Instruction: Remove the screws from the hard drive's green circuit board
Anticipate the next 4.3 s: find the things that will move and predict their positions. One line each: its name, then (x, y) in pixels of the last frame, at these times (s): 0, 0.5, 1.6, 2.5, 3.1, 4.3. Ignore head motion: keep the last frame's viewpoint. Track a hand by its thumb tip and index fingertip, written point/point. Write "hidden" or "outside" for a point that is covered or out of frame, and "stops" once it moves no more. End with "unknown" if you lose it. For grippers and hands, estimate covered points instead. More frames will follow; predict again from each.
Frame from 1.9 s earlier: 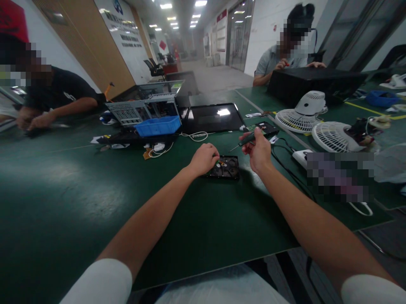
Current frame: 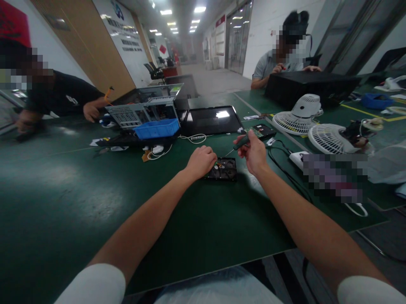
green-handled screwdriver: (239, 145) (240, 144) (240, 144) (231, 149) stops
left hand: (216, 159)/(215, 161) (215, 159)/(215, 161) (217, 159)/(216, 159) (208, 174)/(208, 158) (208, 181)/(208, 162) (202, 167)/(205, 157)
right hand: (253, 128)/(240, 138) (252, 128)/(240, 138) (251, 128)/(240, 138) (241, 133)/(231, 142) (238, 136)/(229, 144) (239, 135)/(225, 145)

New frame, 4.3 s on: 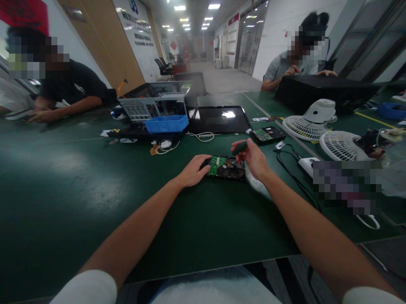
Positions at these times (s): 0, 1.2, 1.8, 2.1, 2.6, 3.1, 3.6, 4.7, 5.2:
right hand: (251, 136)/(235, 145) (241, 143)/(233, 152) (250, 137)/(235, 145) (244, 140)/(235, 148) (249, 137)/(235, 143) (243, 141)/(235, 144) stops

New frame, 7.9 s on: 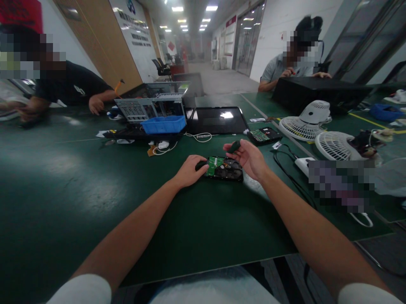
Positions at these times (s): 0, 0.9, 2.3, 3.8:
right hand: (241, 140)/(237, 145) (240, 141)/(235, 143) (242, 140)/(235, 141) (234, 149)/(238, 139)

